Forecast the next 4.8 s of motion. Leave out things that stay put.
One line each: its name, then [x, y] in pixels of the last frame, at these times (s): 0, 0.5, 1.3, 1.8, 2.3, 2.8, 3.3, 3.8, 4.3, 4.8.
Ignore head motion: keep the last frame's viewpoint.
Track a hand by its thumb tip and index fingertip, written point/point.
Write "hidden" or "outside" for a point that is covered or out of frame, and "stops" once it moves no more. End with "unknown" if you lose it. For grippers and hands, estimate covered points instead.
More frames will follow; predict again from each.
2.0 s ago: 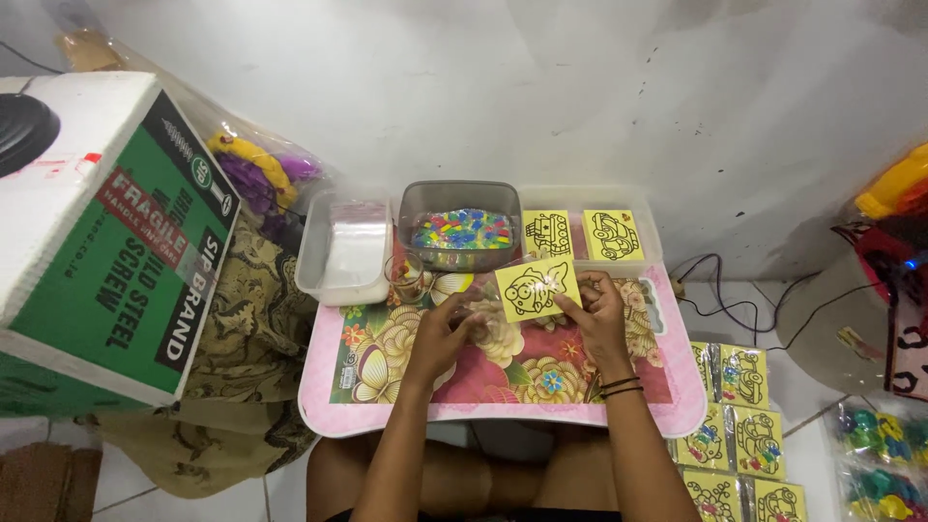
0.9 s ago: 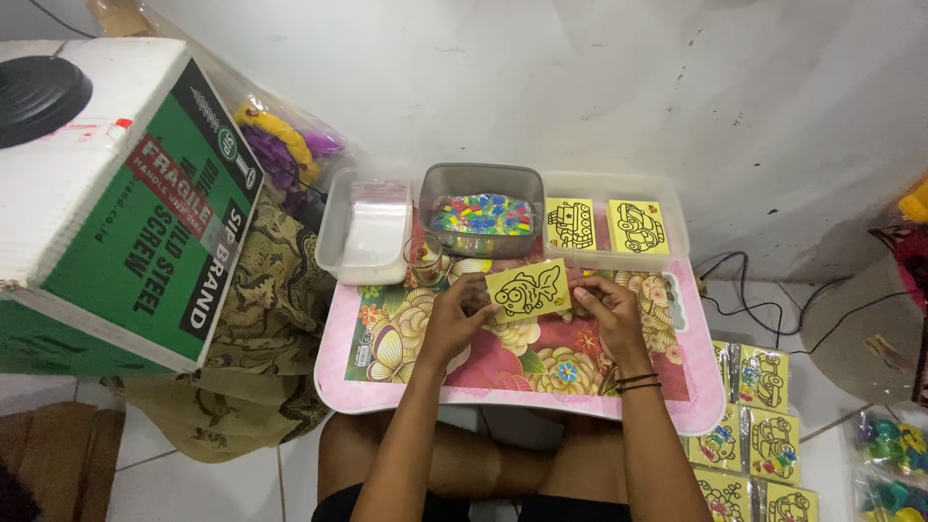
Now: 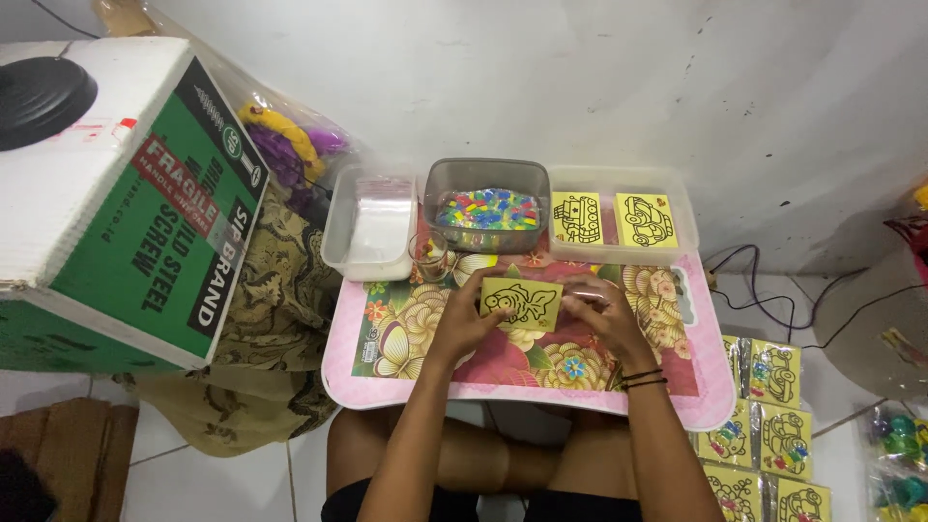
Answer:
yellow fish picture card: [521, 304] [511, 293] [504, 289] [504, 285] [504, 285] [503, 286] [502, 285] [503, 287] stops
clear plastic sleeve: [534, 303] [532, 290] [514, 288] [510, 284] [512, 284] [522, 284] [521, 284] [519, 286] stops
small packet of colorful pieces: hidden hidden hidden [449, 213] [451, 214] [604, 227] [600, 261] [555, 271] [532, 281] [517, 284]
left hand: [516, 315]/[508, 272] [504, 305]/[493, 263] [499, 297]/[486, 258] [501, 295]/[487, 254] [501, 296]/[488, 257] [498, 295]/[484, 256] [497, 294]/[483, 258] [496, 296]/[484, 258] [499, 298]/[487, 260] [489, 297]/[476, 260]
right hand: [559, 298]/[556, 300] [590, 283]/[587, 293] [497, 210]/[485, 204] [440, 216]/[441, 216] [473, 234]/[455, 219] [612, 222]/[609, 201] [611, 261]/[614, 256] [552, 276]/[560, 273] [548, 290]/[550, 290] [548, 285]/[559, 274]

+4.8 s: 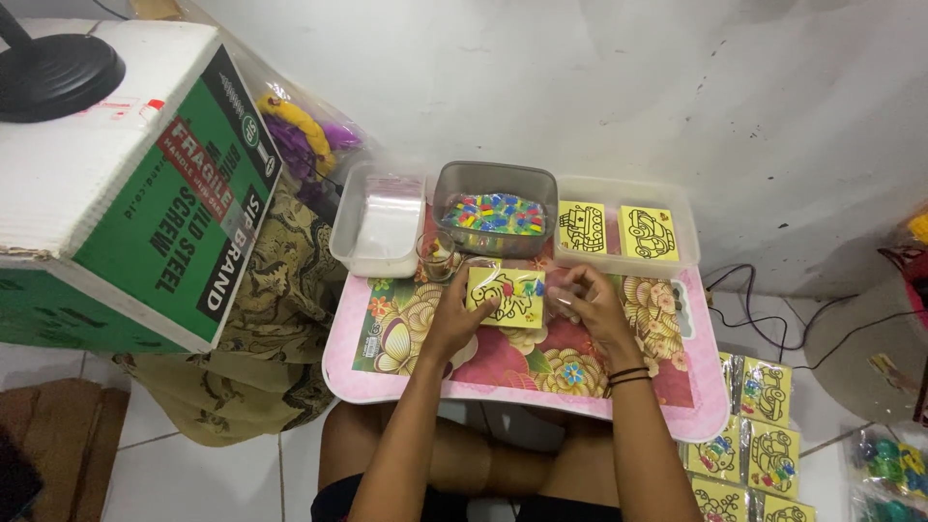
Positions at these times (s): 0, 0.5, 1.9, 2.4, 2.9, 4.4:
yellow fish picture card: [506, 297] [508, 306] [521, 313] [523, 311] [526, 310] [516, 299]
clear plastic sleeve: [522, 297] [521, 308] [533, 313] [536, 313] [540, 311] [535, 296]
small packet of colorful pieces: [522, 290] [523, 302] [522, 297] [517, 292] [517, 291] [506, 278]
left hand: [495, 301]/[483, 263] [501, 310]/[500, 269] [508, 296]/[506, 299] [498, 305]/[499, 301] [509, 303]/[511, 298] [493, 290]/[496, 288]
right hand: [553, 293]/[564, 283] [545, 301]/[537, 283] [535, 302]/[532, 289] [532, 299]/[540, 298] [530, 296]/[539, 304] [603, 256]/[574, 279]

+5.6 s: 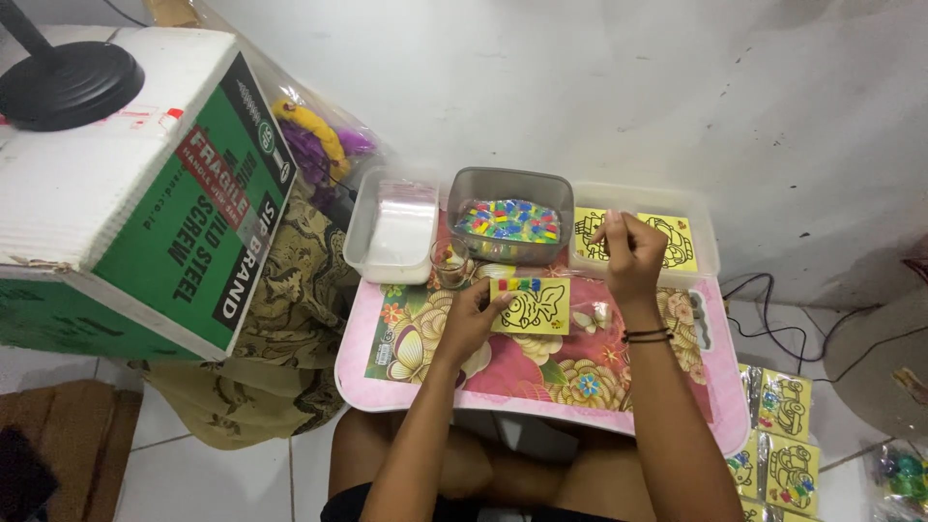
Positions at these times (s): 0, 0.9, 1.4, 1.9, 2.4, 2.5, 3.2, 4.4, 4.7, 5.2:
thin wooden stick: hidden hidden hidden [470, 254] [666, 250] [678, 263] [657, 302] [652, 315] [654, 307] [655, 304]
right hand: [608, 209]/[589, 242] [453, 280]/[462, 273] [462, 272]/[456, 268] [470, 256]/[465, 249] [653, 253]/[652, 255] [670, 261]/[669, 264] [649, 299]/[650, 304] [638, 318]/[648, 323] [642, 317]/[646, 302] [648, 304]/[642, 299]

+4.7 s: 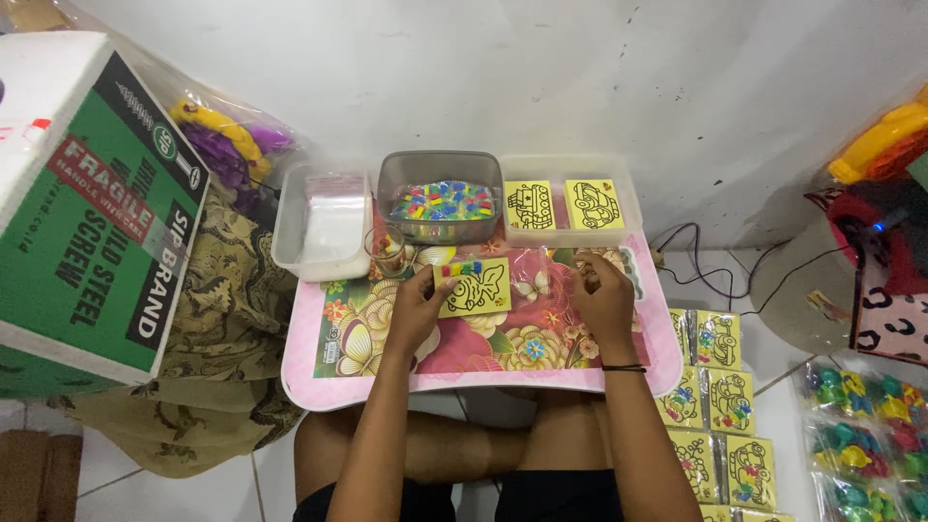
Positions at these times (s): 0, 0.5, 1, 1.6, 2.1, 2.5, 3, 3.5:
thin wooden stick: [584, 265] [583, 262] [589, 264] [594, 266] [602, 262] [522, 278] stops
left hand: [447, 284]/[448, 285] [447, 283]/[449, 286] [446, 283]/[447, 286] [448, 283]/[451, 279] [447, 281]/[451, 273] [447, 281]/[450, 274] [448, 275]/[450, 270] [448, 271]/[449, 266]
right hand: [574, 276]/[576, 262] [577, 263]/[571, 259] [582, 263]/[582, 265] [586, 264]/[587, 267] [591, 261]/[609, 255] [525, 275]/[516, 274] [520, 280]/[508, 285] [513, 287]/[513, 294]

